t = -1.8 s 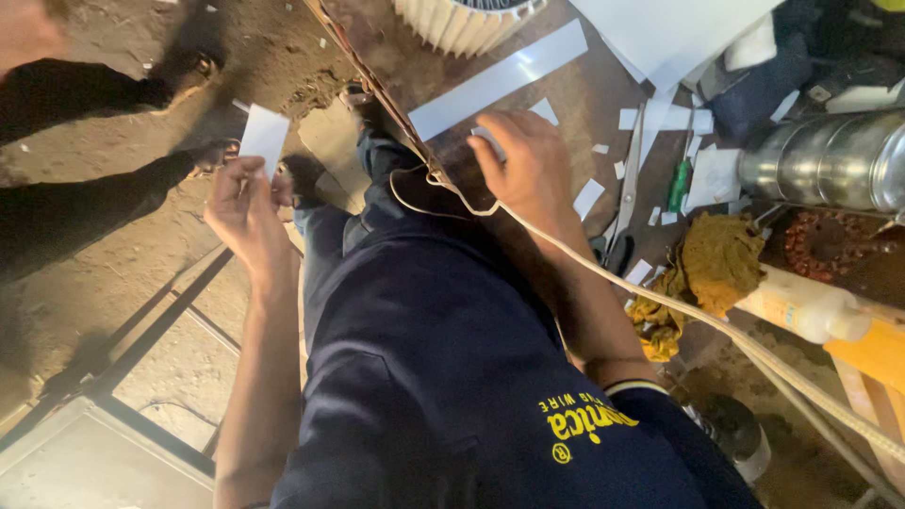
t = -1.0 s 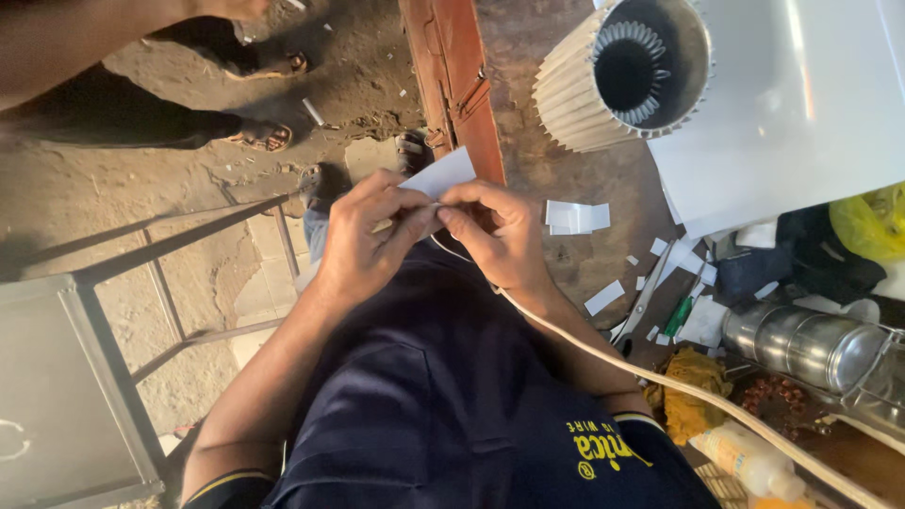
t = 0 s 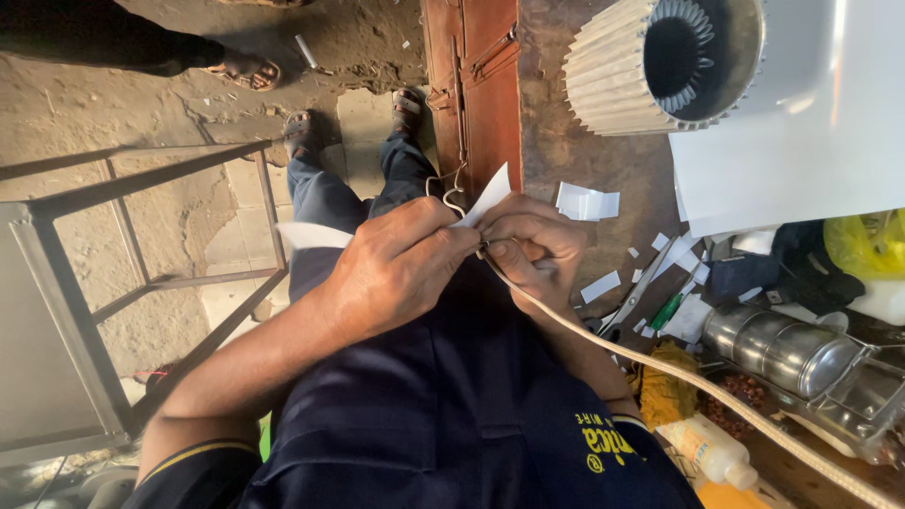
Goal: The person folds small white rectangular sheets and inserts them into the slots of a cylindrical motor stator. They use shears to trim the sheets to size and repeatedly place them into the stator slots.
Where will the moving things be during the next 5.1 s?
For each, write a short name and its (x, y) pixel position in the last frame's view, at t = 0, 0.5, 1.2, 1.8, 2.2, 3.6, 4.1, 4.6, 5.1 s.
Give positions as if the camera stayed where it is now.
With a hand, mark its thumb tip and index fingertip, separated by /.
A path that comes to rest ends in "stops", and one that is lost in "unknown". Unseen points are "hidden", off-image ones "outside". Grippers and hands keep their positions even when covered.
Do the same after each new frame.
small white template sheet: (486, 198) (479, 195) (468, 185) (465, 182) (468, 185) (475, 179) (487, 190) (450, 184) (429, 128)
long white sheet strip: (332, 238) (344, 231) (347, 208) (404, 229) (439, 242) (449, 227) (480, 232) (531, 211) (567, 231)
left hand: (464, 251)/(471, 236) (460, 243)/(467, 231) (465, 232)/(457, 221) (451, 228)/(448, 218) (451, 226)/(446, 216) (455, 225)/(457, 208) (468, 233)/(471, 223) (446, 219)/(445, 210) (434, 185)/(437, 173)
right hand: (487, 242)/(484, 238) (488, 241)/(485, 240) (472, 232)/(467, 228) (453, 231)/(458, 227) (461, 229)/(460, 228) (481, 229)/(486, 222) (482, 233)/(485, 227) (523, 197)/(519, 188) (566, 217)/(589, 231)

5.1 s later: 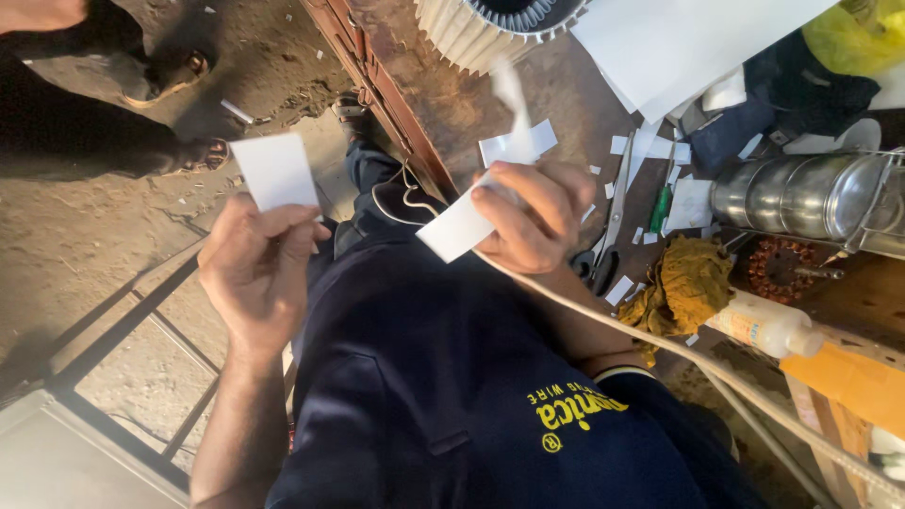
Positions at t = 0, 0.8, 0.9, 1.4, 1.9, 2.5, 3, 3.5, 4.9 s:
small white template sheet: (276, 175) (363, 181) (370, 171) (408, 149) (413, 143) (419, 144) (415, 147) (413, 148) (416, 139)
long white sheet strip: (488, 191) (475, 118) (474, 117) (470, 112) (465, 116) (459, 121) stops
left hand: (314, 222)/(307, 212) (345, 189)/(357, 165) (355, 182)/(360, 154) (385, 156)/(385, 145) (396, 149)/(393, 131) (399, 156)/(390, 143) (396, 158)/(386, 141) (393, 158)/(385, 142) (395, 148)/(393, 142)
right hand: (459, 188)/(481, 194) (452, 129)/(437, 112) (448, 129)/(436, 108) (424, 157)/(430, 122) (434, 169)/(434, 124) (449, 172)/(442, 112) (454, 177)/(448, 125) (453, 179)/(446, 127) (574, 288)/(602, 268)

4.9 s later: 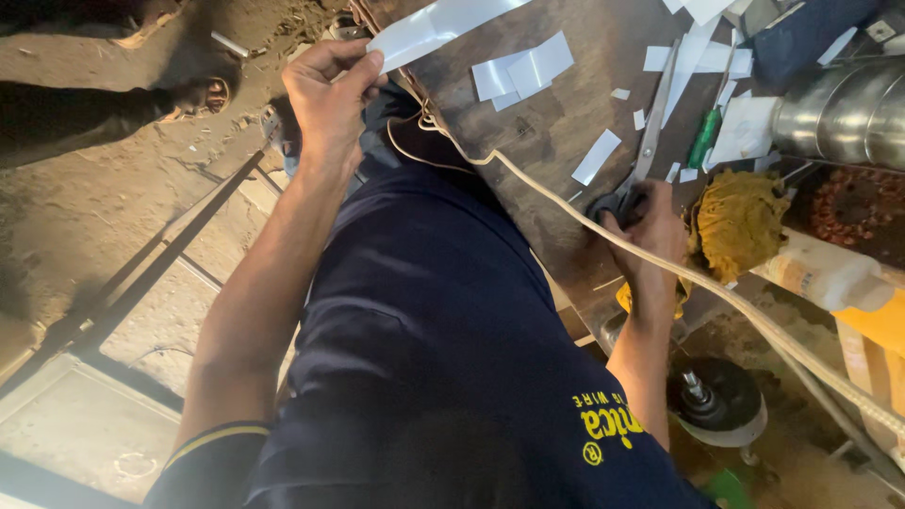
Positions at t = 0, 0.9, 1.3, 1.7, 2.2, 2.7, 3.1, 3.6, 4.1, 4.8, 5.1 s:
small white template sheet: (403, 41) (394, 55) (388, 60) (388, 61) (387, 67) (390, 71) (499, 57) (267, 82) (273, 73) (320, 150) (314, 174)
long white sheet strip: (455, 14) (454, 20) (440, 21) (441, 22) (440, 26) (468, 6) (472, 6) (472, 6) outside (333, 242) (338, 235)
black-handled metal shears: (642, 163) (507, 170) (502, 175) (494, 165) (493, 164) (494, 168) (628, 137) (673, 108) (668, 155) stops
small white rectangular sheet: hidden hidden hidden hidden hidden (391, 69) (507, 50) (531, 43) stops
left hand: (378, 55)/(374, 48) (367, 69)/(361, 64) (363, 75)/(360, 70) (364, 76)/(358, 72) (365, 80)/(361, 77) (367, 82)/(364, 79) (485, 59)/(486, 34) (268, 109)/(272, 94) (281, 107)/(277, 86) (342, 183)/(338, 163) (341, 206)/(331, 183)
right hand: (605, 217)/(641, 193) (543, 220)/(525, 209) (522, 215)/(515, 214) (493, 202)/(487, 204) (494, 198)/(494, 199) (484, 206)/(488, 205) (602, 187)/(602, 184) (630, 129)/(637, 116) (418, 40)/(419, 14) (370, 160)/(357, 158) (378, 192)/(367, 180)

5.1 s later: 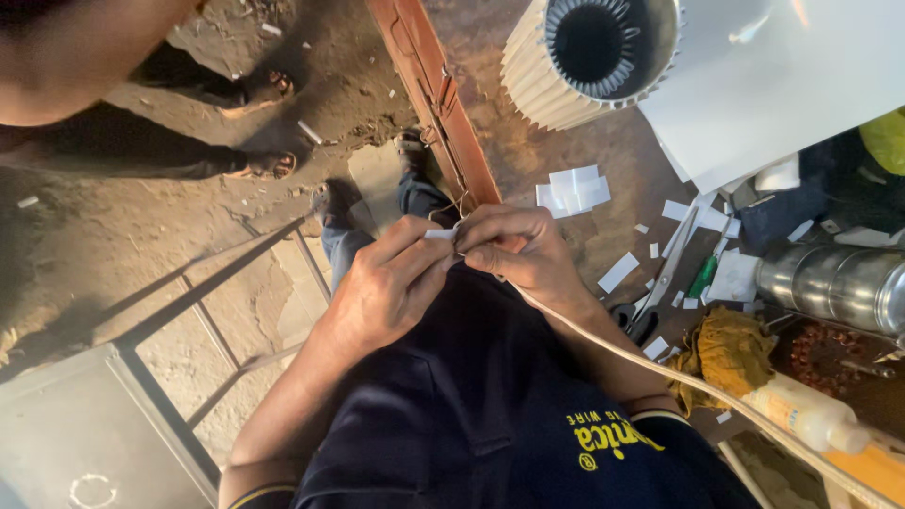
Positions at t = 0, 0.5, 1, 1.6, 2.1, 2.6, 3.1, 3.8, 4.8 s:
small white template sheet: (440, 235) (463, 239) (455, 237) (437, 229) (432, 216) (430, 212) (436, 206) (436, 207) (450, 227)
long white sheet strip: (428, 285) (446, 274) (467, 261) (445, 281) (406, 305) (417, 290) (422, 277) (441, 250) (488, 237)
left hand: (449, 262)/(452, 243) (459, 279)/(462, 261) (452, 271)/(450, 259) (450, 257)/(445, 246) (441, 245)/(438, 236) (433, 239)/(440, 226) (434, 240)/(444, 221) (425, 233)/(430, 218) (465, 249)/(465, 238)
right hand: (469, 259)/(463, 249) (472, 272)/(477, 268) (475, 265)/(470, 254) (464, 262)/(459, 256) (452, 244)/(450, 236) (455, 233)/(458, 228) (456, 233)/(459, 232) (468, 225)/(470, 223) (479, 247)/(479, 235)

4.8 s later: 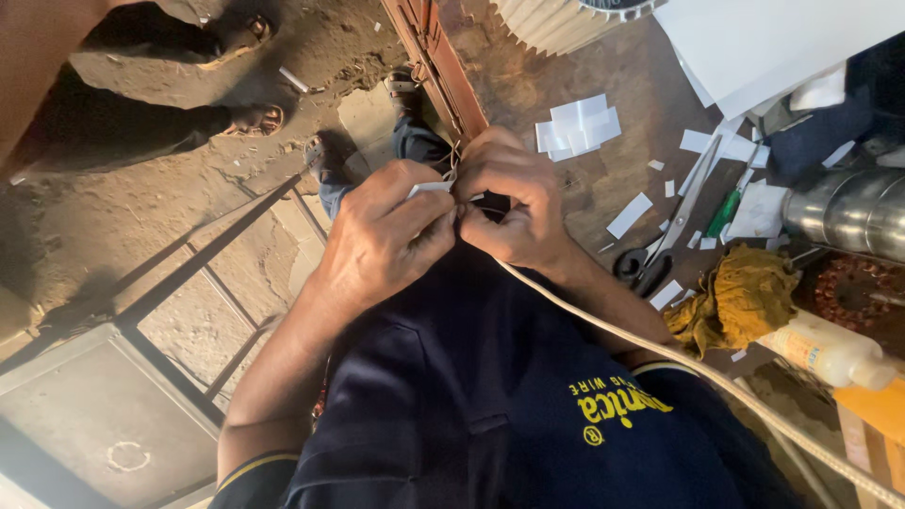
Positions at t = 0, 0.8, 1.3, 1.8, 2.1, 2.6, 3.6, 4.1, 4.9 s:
small white template sheet: (430, 189) (386, 127) (469, 171) (477, 165) (476, 160) (465, 157) (461, 148) (461, 149) (477, 121)
long white sheet strip: (475, 198) (485, 167) (515, 148) (525, 149) (526, 147) (514, 151) (504, 138) (506, 139) (516, 118)
black-handled metal shears: (670, 233) (670, 233) (670, 233) (670, 233) (670, 233) (670, 233) (670, 233) (668, 244) (666, 258)
left hand: (449, 213)/(447, 202) (384, 146)/(383, 140) (436, 173)/(445, 149) (447, 169)/(438, 141) (444, 165)/(438, 140) (439, 161)/(433, 137) (435, 154)/(427, 125) (436, 154)/(429, 125) (447, 121)/(445, 110)
right hand: (467, 209)/(465, 196) (491, 152)/(508, 139) (507, 149)/(535, 134) (505, 144)/(541, 133) (507, 136)/(539, 131) (525, 111)/(532, 122) (591, 111)/(593, 119) (626, 145)/(632, 146) (645, 287)/(667, 269)

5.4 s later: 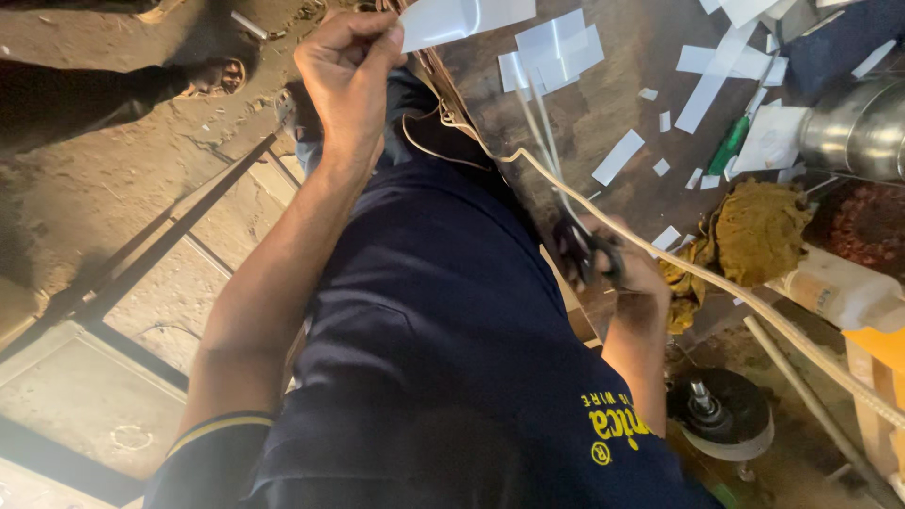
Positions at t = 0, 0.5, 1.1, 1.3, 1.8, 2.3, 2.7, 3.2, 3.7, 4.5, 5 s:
small white template sheet: (437, 20) (427, 36) (425, 35) (424, 37) (420, 31) (438, 50) (434, 50) (471, 41) (330, 85) (379, 82) (350, 80)
long white sheet strip: (485, 11) (472, 23) (478, 20) (486, 23) (501, 15) (501, 15) (501, 15) (501, 15) (469, 28) (412, 75) (431, 73)
black-handled metal shears: (560, 195) (494, 168) (492, 163) (492, 163) (507, 165) (496, 144) (528, 160) (667, 155) (650, 164) stops
small white rectangular sheet: hidden hidden hidden (426, 37) (421, 30) (440, 49) (436, 49) (550, 85) (550, 85) hidden hidden
left hand: (398, 27)/(397, 19) (396, 45)/(395, 37) (393, 43)/(394, 38) (393, 44)/(393, 39) (389, 41)/(387, 35) (408, 57)/(404, 51) (411, 52)/(405, 41) (446, 34)/(454, 19) (306, 89)/(290, 74) (349, 90)/(328, 63) (311, 87)/(286, 49)
right hand: (608, 259)/(579, 231) (513, 212)/(496, 202) (513, 215)/(498, 206) (506, 214)/(496, 205) (520, 217)/(511, 209) (522, 182)/(495, 171) (519, 208)/(522, 188) (629, 202)/(647, 196) (429, 58)/(436, 39) (397, 68)/(407, 30) (394, 74)/(412, 25)

